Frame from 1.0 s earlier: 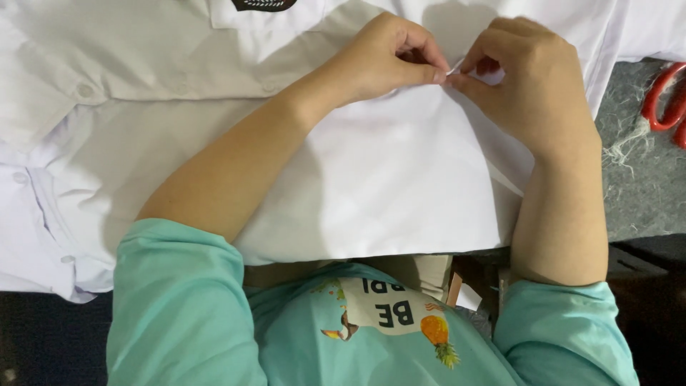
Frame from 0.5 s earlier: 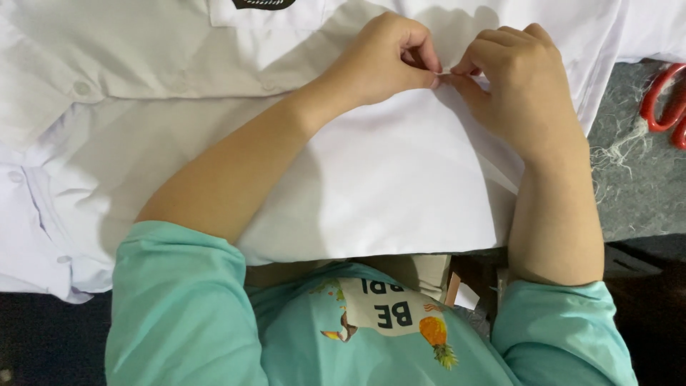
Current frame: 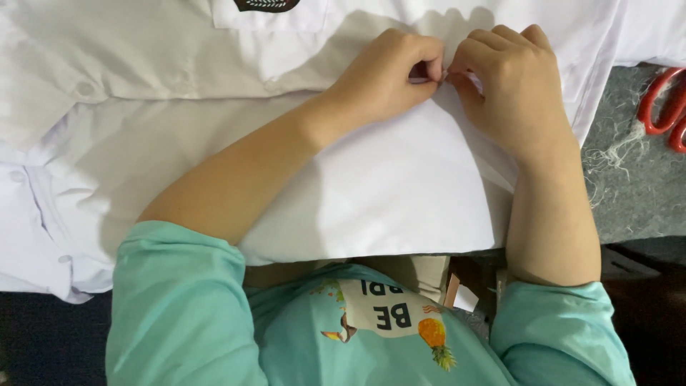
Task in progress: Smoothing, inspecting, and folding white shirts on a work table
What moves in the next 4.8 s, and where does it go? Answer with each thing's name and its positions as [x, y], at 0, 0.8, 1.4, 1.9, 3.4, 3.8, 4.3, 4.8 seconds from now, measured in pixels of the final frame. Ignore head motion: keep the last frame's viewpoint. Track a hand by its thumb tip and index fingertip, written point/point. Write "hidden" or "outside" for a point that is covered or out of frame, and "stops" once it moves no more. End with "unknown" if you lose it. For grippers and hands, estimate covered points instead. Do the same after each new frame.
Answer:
left hand: [429, 81]/[430, 85] [467, 178]/[497, 100] [459, 194]/[482, 134] [465, 141]/[479, 131] [432, 83]/[424, 86] [444, 97]/[446, 63] [67, 141]/outside [81, 121]/[40, 130]
right hand: [465, 75]/[462, 76] [488, 97]/[532, 102] [554, 97]/[574, 40] [572, 40]/[588, 41] [573, 45]/[583, 27] [531, 100]/[560, 91] [555, 98]/[586, 116] [574, 69]/[576, 71]

